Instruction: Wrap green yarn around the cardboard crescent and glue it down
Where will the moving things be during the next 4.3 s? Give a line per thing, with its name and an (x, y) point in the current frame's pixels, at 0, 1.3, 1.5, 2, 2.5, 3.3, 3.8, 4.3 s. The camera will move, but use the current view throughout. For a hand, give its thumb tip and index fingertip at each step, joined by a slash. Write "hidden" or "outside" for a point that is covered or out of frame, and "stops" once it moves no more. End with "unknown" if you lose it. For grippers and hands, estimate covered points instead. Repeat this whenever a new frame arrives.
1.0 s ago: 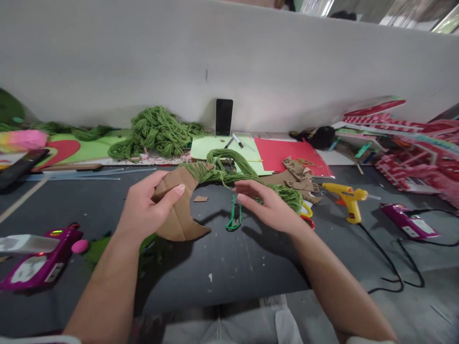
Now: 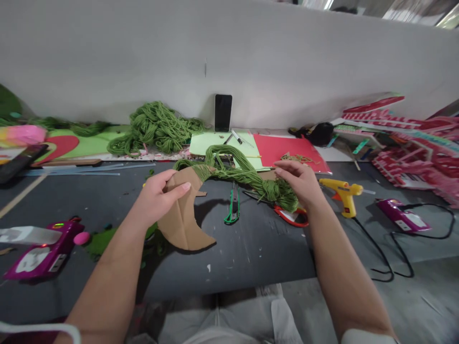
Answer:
brown cardboard crescent: (181, 210) (203, 247) stops
long green yarn skein: (237, 169) (222, 170) stops
green yarn strand: hidden (231, 203) (232, 204) (230, 200) (241, 214) (241, 217) (246, 218) (260, 230)
left hand: (191, 185)/(185, 187) (243, 213)/(226, 211) (242, 211)/(226, 210) (222, 192)/(222, 205) (231, 207)/(226, 212) (233, 214)/(229, 216) (233, 216)/(230, 218) (252, 239)/(258, 230)
right hand: (275, 170)/(274, 167) (238, 209)/(234, 190) (237, 208)/(233, 191) (240, 210)/(235, 187) (276, 224)/(258, 196) (274, 237)/(248, 216) (298, 252)/(307, 198) (280, 246)/(285, 209)

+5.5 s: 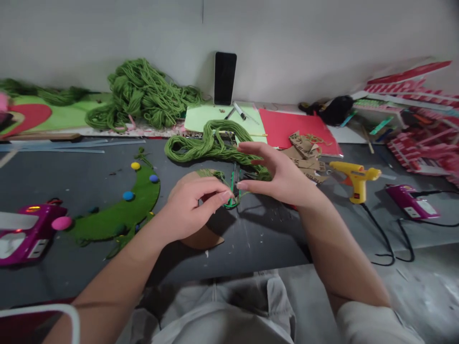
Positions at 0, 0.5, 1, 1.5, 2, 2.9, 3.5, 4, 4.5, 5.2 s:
left hand: (231, 194)/(231, 203) (240, 197)/(232, 188) (230, 191)/(232, 199) (226, 192)/(234, 191) (231, 190)/(232, 197) (222, 191)/(221, 203) (223, 184)/(226, 189) (236, 190)/(228, 193) (230, 187)/(220, 185) (230, 183)/(228, 191)
right hand: (239, 186)/(238, 146) (236, 186)/(234, 158) (232, 188)/(231, 162) (231, 188)/(231, 163) (231, 187)/(230, 164) (228, 195)/(228, 167) (230, 187)/(230, 165) (237, 192)/(229, 184) (231, 192)/(236, 189) (237, 195)/(232, 185)

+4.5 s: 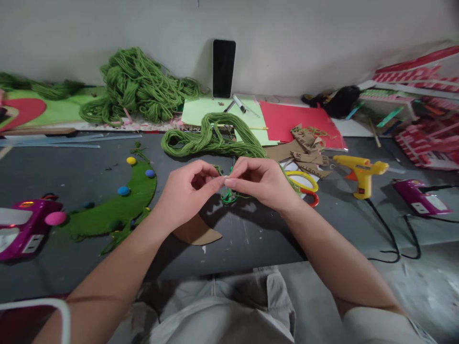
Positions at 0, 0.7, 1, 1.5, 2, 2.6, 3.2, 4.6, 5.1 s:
green yarn strand: (225, 182) (227, 184) (230, 186) (229, 187) (227, 188) (227, 186) (227, 183) (233, 195) (230, 193)
left hand: (227, 181)/(217, 180) (226, 177)/(225, 186) (233, 200)/(219, 200) (229, 188)/(230, 193) (224, 187)/(229, 196) (228, 184)/(223, 195) (227, 180)/(225, 187) (232, 193)/(229, 196) (226, 184)/(221, 184)
right hand: (226, 187)/(233, 184) (233, 189)/(229, 180) (228, 186)/(235, 185) (226, 194)/(238, 183) (228, 195)/(241, 184) (222, 197)/(235, 188) (228, 189)/(232, 184) (310, 170)/(275, 212) (268, 203)/(256, 207)

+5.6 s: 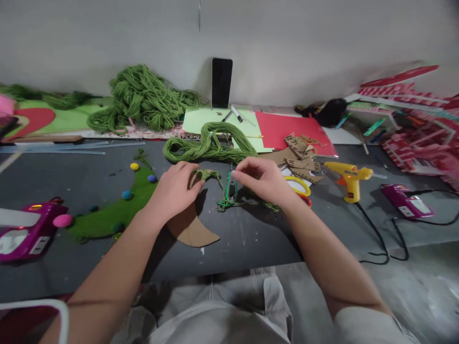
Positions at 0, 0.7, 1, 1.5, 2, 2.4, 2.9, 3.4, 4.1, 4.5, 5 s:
brown cardboard crescent: (185, 217) (190, 214) (189, 214) (187, 214) (184, 217) (179, 214) (167, 210) (177, 218) (180, 220) (180, 220) (176, 218)
green yarn strand: (228, 186) (235, 176) (235, 177) (242, 174) (249, 175) (262, 153) (238, 194) (230, 183) (226, 181) (238, 173) (248, 164)
left hand: (202, 180)/(199, 169) (212, 183)/(210, 158) (210, 182)/(208, 157) (211, 183)/(209, 159) (209, 184)/(209, 161) (203, 182)/(201, 159) (196, 181)/(190, 150) (208, 187)/(206, 159) (210, 186)/(201, 156) (211, 187)/(202, 157) (207, 187)/(198, 157)
right hand: (232, 174)/(237, 179) (236, 172)/(232, 171) (234, 176)/(236, 181) (245, 177)/(246, 179) (256, 172)/(256, 173) (273, 151)/(274, 152) (261, 197)/(251, 195) (233, 177)/(231, 169) (230, 179)/(231, 181) (242, 167)/(246, 172) (252, 159)/(255, 165)

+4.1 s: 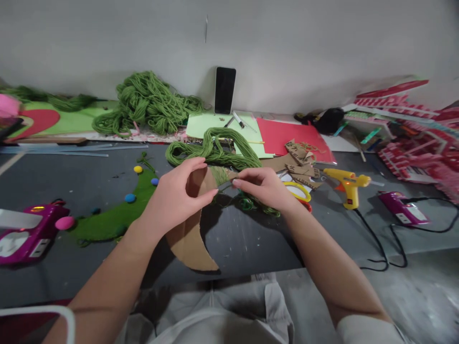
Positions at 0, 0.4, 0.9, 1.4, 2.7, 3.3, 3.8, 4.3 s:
brown cardboard crescent: (186, 224) (186, 224) (182, 221) (163, 219) (148, 203) (162, 228) (164, 230) (165, 233)
green yarn strand: (229, 185) (241, 178) (252, 169) (274, 161) (220, 252) (246, 243) stops
red and yellow scissors: (297, 195) (297, 195) (297, 195) (297, 195) (297, 195) (297, 195) (320, 203) (388, 275)
left hand: (215, 190)/(206, 160) (216, 191)/(207, 162) (211, 191)/(203, 162) (193, 184)/(185, 159) (167, 160)/(151, 138) (201, 194)/(198, 166) (202, 196)/(201, 171) (204, 199)/(203, 173)
right hand: (234, 184)/(235, 186) (246, 172)/(250, 177) (256, 164)/(258, 170) (289, 144)/(291, 151) (275, 276)/(274, 285) (300, 200)/(296, 186) (321, 205)/(326, 201) (372, 282)/(381, 284)

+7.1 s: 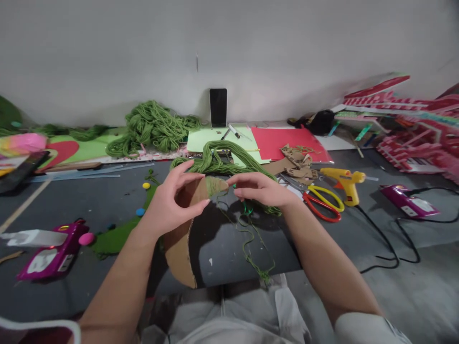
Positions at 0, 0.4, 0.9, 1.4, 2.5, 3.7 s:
brown cardboard crescent: (179, 231) (179, 235) (176, 234) (179, 236) (187, 239) (188, 235)
green yarn strand: (229, 196) (238, 183) (260, 166) (229, 198) (239, 193) (241, 196)
left hand: (208, 202)/(194, 163) (208, 202)/(198, 166) (205, 200)/(198, 169) (211, 207)/(208, 174) (218, 212)/(214, 179) (216, 209)/(212, 181)
right hand: (234, 197)/(225, 191) (242, 170)/(242, 176) (276, 155)/(276, 146) (227, 192)/(219, 187) (237, 183)/(233, 182) (238, 184)/(243, 185)

